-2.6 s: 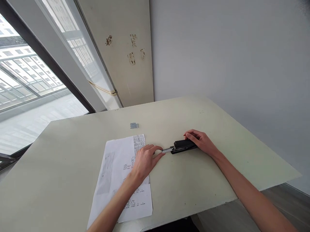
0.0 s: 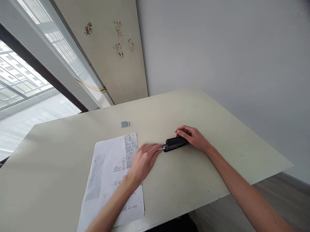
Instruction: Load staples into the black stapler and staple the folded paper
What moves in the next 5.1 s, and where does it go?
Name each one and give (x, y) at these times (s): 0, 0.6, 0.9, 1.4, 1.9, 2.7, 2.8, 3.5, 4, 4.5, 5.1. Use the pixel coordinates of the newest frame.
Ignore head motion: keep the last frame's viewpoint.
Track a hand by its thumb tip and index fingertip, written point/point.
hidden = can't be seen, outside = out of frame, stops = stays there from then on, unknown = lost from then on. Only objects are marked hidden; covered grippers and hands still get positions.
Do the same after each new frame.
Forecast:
black stapler: (176, 143) (176, 143) (176, 143) (176, 143) (176, 144) (171, 151) (168, 154) (161, 159) (159, 164) (156, 167) (155, 166)
folded paper with handwriting: (112, 180) (112, 180) (112, 180) (112, 180) (112, 180) (116, 181) (117, 182) (132, 181) (130, 181) (134, 180) (135, 182)
left hand: (161, 151)/(166, 147) (160, 150)/(165, 147) (160, 150)/(165, 147) (157, 153)/(159, 146) (167, 154)/(163, 149) (120, 135)/(119, 135) (121, 137)/(119, 138) (131, 137)/(131, 137) (147, 193)/(148, 170) (155, 201)/(156, 177) (156, 197)/(157, 174)
right hand: (178, 131)/(176, 135) (178, 131)/(176, 134) (178, 132)/(176, 134) (178, 130)/(176, 133) (180, 127)/(174, 134) (171, 139)/(170, 145) (169, 141)/(168, 146) (161, 148)/(160, 147) (149, 151)/(150, 146) (142, 151)/(143, 146) (143, 151)/(144, 147)

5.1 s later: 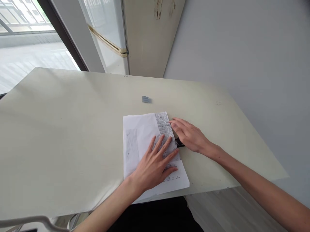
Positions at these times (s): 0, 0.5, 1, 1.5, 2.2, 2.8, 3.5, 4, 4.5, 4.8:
black stapler: (180, 142) (178, 142) (178, 142) (188, 138) (188, 140) (192, 138) (209, 133) (214, 120) (169, 118) (167, 119)
folded paper with handwriting: (152, 153) (152, 152) (152, 151) (153, 152) (139, 159) (140, 157) (194, 145) (223, 139) (222, 141) (222, 141)
left hand: (177, 169)/(182, 150) (177, 168)/(181, 149) (177, 168)/(179, 149) (177, 168)/(180, 150) (148, 166)/(154, 148) (127, 157)/(126, 137) (186, 143)/(185, 128) (208, 133)/(211, 125) (145, 109)/(147, 112) (147, 111)/(149, 113)
right hand: (173, 125)/(167, 123) (172, 126)/(166, 124) (171, 126)/(167, 123) (168, 128)/(164, 118) (196, 145)/(191, 136) (199, 143)/(196, 136) (219, 139)/(215, 134) (224, 128)/(219, 122) (174, 119)/(172, 115) (174, 119)/(171, 116)

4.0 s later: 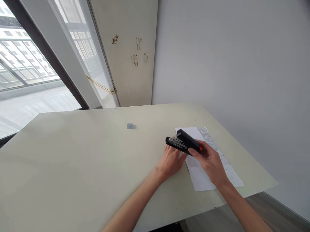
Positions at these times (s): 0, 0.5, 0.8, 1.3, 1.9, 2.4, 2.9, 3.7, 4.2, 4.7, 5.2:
black stapler: (185, 142) (149, 145) (147, 145) (147, 145) (147, 145) (143, 147) (127, 162) (138, 151) (137, 142) (139, 135) (127, 134)
left hand: (186, 154)/(189, 146) (126, 141)/(130, 141) (128, 142)/(131, 143) (116, 138)/(121, 138) (111, 138)/(120, 139) (113, 138)/(123, 139) (109, 143)/(112, 141) (120, 145)/(131, 141) (115, 142)/(125, 138) (120, 143)/(125, 144) (115, 143)/(117, 143)
right hand: (191, 149)/(190, 143) (153, 146)/(153, 141) (153, 146)/(152, 142) (158, 138)/(153, 139) (158, 138)/(154, 140) (146, 148)/(148, 148) (133, 157)/(132, 165) (141, 151)/(144, 149) (140, 144)/(142, 140) (142, 136)/(143, 131) (134, 135)/(136, 129)

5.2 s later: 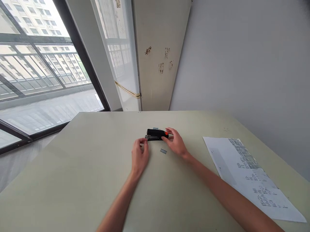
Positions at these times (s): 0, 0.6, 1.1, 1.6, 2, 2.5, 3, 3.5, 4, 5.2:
black stapler: (157, 135) (158, 132) (158, 132) (158, 132) (158, 132) (158, 132) (158, 132) (158, 132) (157, 133) (212, 166)
folded paper with handwriting: (246, 175) (246, 175) (246, 175) (244, 171) (244, 171) (195, 190) (170, 187) (163, 185) (153, 186) (153, 186)
strip of staples: (163, 151) (195, 143) (256, 151) stops
left hand: (146, 142)/(148, 142) (152, 145)/(153, 145) (155, 145)/(156, 145) (158, 147)/(159, 147) (160, 148)/(160, 149) (165, 151)/(163, 149) (168, 156)/(170, 153) (170, 166)/(173, 150) (162, 167)/(166, 150) (156, 163)/(159, 149)
right hand: (163, 137)/(164, 131) (198, 146)/(198, 146) (261, 153)/(262, 155) (237, 170)/(239, 158) (236, 171)/(238, 157) (218, 184)/(220, 164) (196, 196)/(188, 176) (182, 197)/(175, 175) (159, 135)/(156, 129) (218, 167)/(211, 162)

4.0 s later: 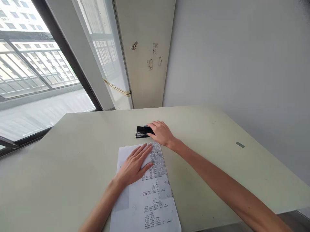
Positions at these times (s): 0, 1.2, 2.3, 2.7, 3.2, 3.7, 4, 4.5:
black stapler: (146, 131) (198, 158) (198, 159) (196, 159) stops
strip of staples: hidden hidden hidden hidden (150, 125) (161, 137) (170, 148) (170, 154)
left hand: (152, 164)/(154, 147) (146, 160)/(149, 146) (187, 162)/(186, 159) (169, 152)/(167, 148) (155, 127)/(155, 127) (163, 132)/(164, 133) (171, 146)/(171, 144) (170, 151)/(173, 150)
right hand: (148, 133)/(145, 127) (203, 159)/(197, 155) (205, 145)/(199, 147) stops

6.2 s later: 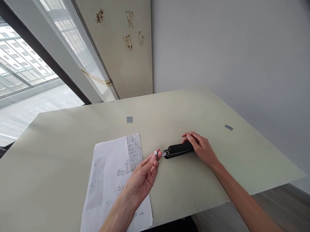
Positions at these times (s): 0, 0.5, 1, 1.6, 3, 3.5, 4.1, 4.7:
black stapler: (179, 150) (180, 150) (180, 151) (180, 151) (177, 155) (175, 160) (166, 167) (166, 167)
folded paper with handwriting: (118, 182) (118, 182) (118, 182) (118, 182) (118, 182) (116, 191) (127, 188) (136, 183)
strip of staples: (156, 155) (154, 159) (150, 158) (159, 156) hidden hidden hidden hidden
left hand: (155, 157)/(157, 152) (152, 154)/(154, 159) (152, 157)/(154, 154) (159, 158)/(161, 156) (172, 164)/(168, 157) (124, 145)/(123, 142) (122, 144)/(123, 146) (129, 140)/(130, 142)
right hand: (188, 135)/(183, 139) (188, 135)/(183, 139) (188, 135)/(183, 140) (188, 136)/(183, 140) (180, 145)/(176, 143) (178, 147)/(177, 145) (159, 151)/(154, 142) (160, 150)/(155, 141)

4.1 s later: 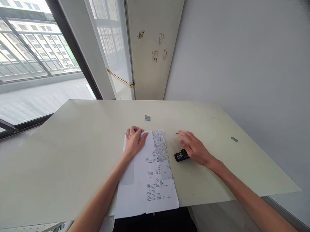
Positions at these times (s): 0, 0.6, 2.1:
folded paper with handwriting: (146, 170) (155, 167) (158, 170)
left hand: (146, 133)/(145, 135) (152, 131)/(151, 133) (180, 177)/(182, 160)
right hand: (181, 141)/(175, 134) (181, 141)/(175, 134) (173, 138)/(168, 135)

